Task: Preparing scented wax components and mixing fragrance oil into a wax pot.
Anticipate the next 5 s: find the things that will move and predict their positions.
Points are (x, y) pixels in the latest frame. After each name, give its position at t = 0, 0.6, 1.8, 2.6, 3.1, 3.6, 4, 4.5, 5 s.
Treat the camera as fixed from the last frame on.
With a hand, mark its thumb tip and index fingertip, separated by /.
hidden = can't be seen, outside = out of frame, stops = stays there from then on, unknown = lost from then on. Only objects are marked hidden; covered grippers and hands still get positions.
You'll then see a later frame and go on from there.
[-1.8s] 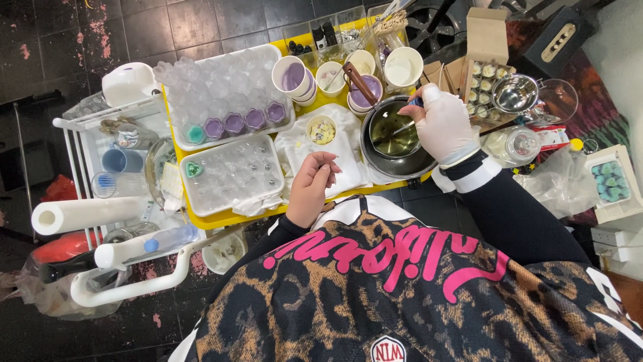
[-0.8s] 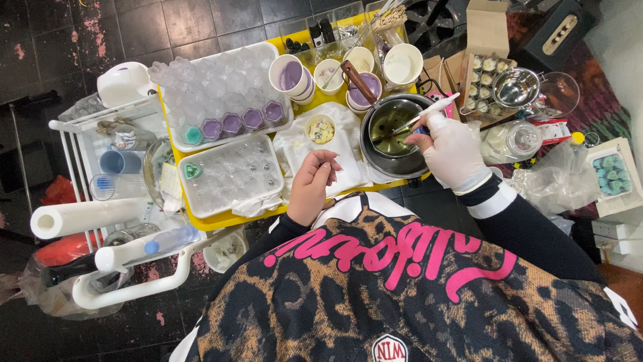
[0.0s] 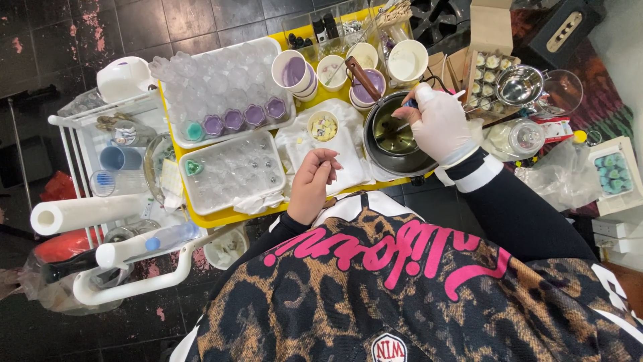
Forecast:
small blue dye bottle: (411, 104) (417, 119) (410, 103) (433, 125) (441, 127) (422, 145) (406, 151) (405, 147) (397, 152)
black dye bottle cap: hidden hidden hidden hidden hidden hidden (394, 142) (390, 145) (382, 148)
left hand: (328, 164)/(336, 155) (329, 164)/(336, 155) (329, 166)/(337, 157) (334, 164)/(343, 156) (340, 165)/(347, 155) (376, 149)/(369, 134) (393, 147)/(385, 129) (392, 155)/(383, 137) (380, 157)/(363, 148)
right hand: (395, 110)/(412, 105) (404, 123)/(416, 118) (390, 109)/(409, 104) (437, 126)/(437, 119) (460, 118)/(439, 127) (437, 128)/(415, 157) (420, 132)/(396, 160) (413, 145)/(405, 139) (413, 149)/(383, 157)

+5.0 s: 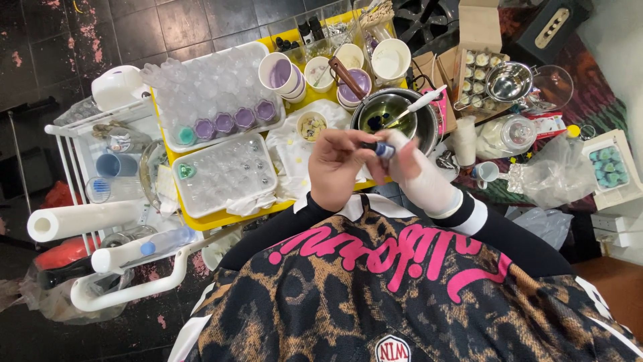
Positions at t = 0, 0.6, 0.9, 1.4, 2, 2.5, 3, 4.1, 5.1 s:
small blue dye bottle: (385, 151) (378, 149) (372, 147) hidden hidden hidden hidden hidden hidden
white-handled stirring spatula: (413, 108) (413, 108) (413, 108) (413, 108) (413, 108) (413, 108) (413, 108) (413, 108) (427, 127)
wax melting pot with wooden handle: (387, 120) (387, 120) (387, 120) (387, 120) (387, 120) (387, 120) (387, 120) (387, 120) (385, 133)
left hand: (368, 156)/(351, 148) (362, 152)/(337, 146) (361, 151)/(339, 146) (287, 26)/(278, 17) (295, 32)/(296, 32) (315, 152)/(314, 144) (311, 142)/(308, 137) (286, 34)/(284, 34) (349, 85)/(336, 61)
right hand: (399, 148)/(371, 157) (403, 133)/(371, 158) (385, 145)/(376, 158) (406, 155)/(390, 154) (431, 156)/(415, 160) (432, 150)/(418, 155) (431, 151)/(418, 157) (449, 138)/(438, 146) (432, 126)/(427, 124)

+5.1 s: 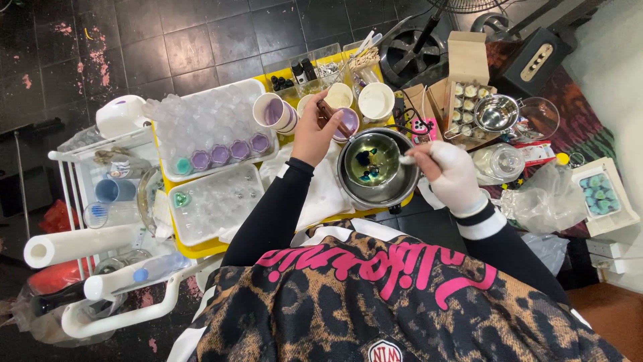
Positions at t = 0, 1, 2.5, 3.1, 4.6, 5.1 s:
white-handled stirring spatula: (404, 160) (399, 181) (380, 168) (391, 165) (371, 175) (368, 174)
wax melting pot with wooden handle: (372, 161) (372, 160) (365, 157) (358, 160) stops
left hand: (339, 115)/(327, 92) (335, 119)/(323, 98) (329, 118)/(315, 96) (323, 118)/(307, 95) stops
right hand: (415, 155)/(410, 153) (403, 184)/(398, 180) (390, 181)/(379, 170) (397, 174)/(392, 167) (378, 177)/(376, 175) (378, 180)/(373, 175)

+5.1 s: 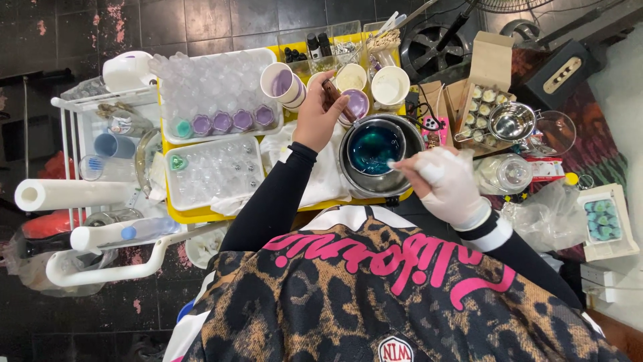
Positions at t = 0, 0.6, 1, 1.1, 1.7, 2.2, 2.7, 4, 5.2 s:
white-handled stirring spatula: (393, 164) (389, 157) (394, 169) (398, 156) (416, 152) (428, 151) (440, 147) (439, 142) (448, 142)
wax melting pot with wooden handle: (376, 147) (377, 146) (379, 147) (381, 146) (386, 144) (393, 145) (400, 142) (407, 135) (409, 139)
left hand: (347, 99)/(333, 72) (346, 98)/(333, 72) (347, 98)/(334, 72) (347, 98)/(334, 72) (349, 99)/(337, 73) (351, 100)/(341, 75) (353, 98)/(342, 73) (358, 94)/(347, 69) (361, 93)/(346, 70)
right hand: (403, 172)/(399, 165) (398, 171)/(392, 163) (402, 179)/(393, 169) (405, 169)/(396, 158) (418, 165)/(412, 159) (420, 169)/(416, 159) (422, 160)/(421, 155) (452, 135)/(441, 134) (458, 139)/(447, 137)

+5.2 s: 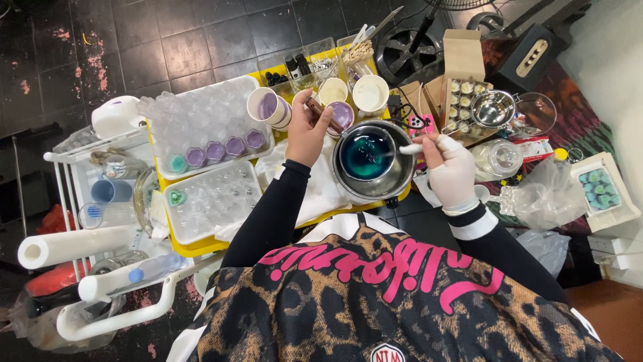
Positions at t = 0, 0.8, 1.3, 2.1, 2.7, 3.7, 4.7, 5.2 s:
white-handled stirring spatula: (405, 150) (426, 145) stops
wax melting pot with wooden handle: (367, 153) (397, 149) stops
left hand: (329, 110)/(312, 91) (298, 144)/(295, 132) (314, 152)/(308, 141) (313, 164)/(308, 153) (300, 170)/(295, 161) (237, 192)/(233, 186) (279, 214)/(268, 201) (280, 211)/(266, 199)
right hand: (426, 140)/(416, 139) (457, 164)/(450, 165) (404, 197)/(402, 201) (397, 200)/(410, 202) (405, 199)/(418, 202) (343, 211)/(344, 207) (339, 160)/(343, 156) (342, 144)/(341, 142)

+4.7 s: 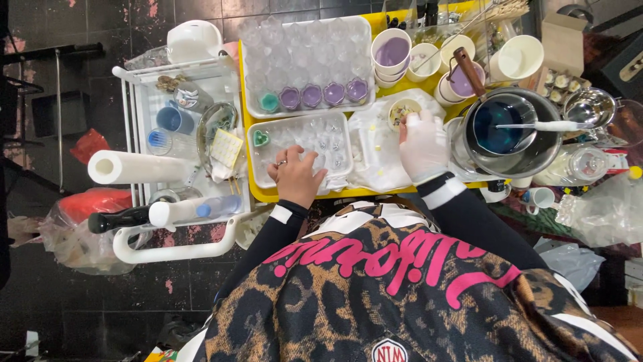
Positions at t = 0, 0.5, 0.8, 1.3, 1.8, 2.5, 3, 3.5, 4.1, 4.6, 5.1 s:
candle wick with metal tab: hidden hidden hidden (323, 160) (332, 165) (333, 164) (369, 166) (380, 183) (382, 162) (380, 161) (376, 159)
small yellow wick sticker: hidden hidden hidden hidden hidden hidden (380, 166) (384, 184) (383, 161) (381, 156) (377, 155)
left hand: (324, 173)/(316, 158) (327, 170)/(315, 154) (328, 165)/(312, 151) (335, 168)/(326, 157) (341, 170)/(333, 159) (344, 170)/(336, 157) (366, 163)/(366, 167) (376, 174)/(376, 182) (377, 166)/(378, 166) (374, 163)/(376, 161) (376, 163)/(376, 160)
right hand: (402, 127)/(407, 124) (405, 111)/(404, 108) (403, 110)/(402, 109) (402, 108)/(406, 107) (403, 111)/(399, 106) (399, 112)/(396, 110) (385, 173)/(385, 168) (384, 186)/(389, 182) (389, 170)/(388, 164) (385, 169)/(387, 159) (398, 164)/(399, 160)

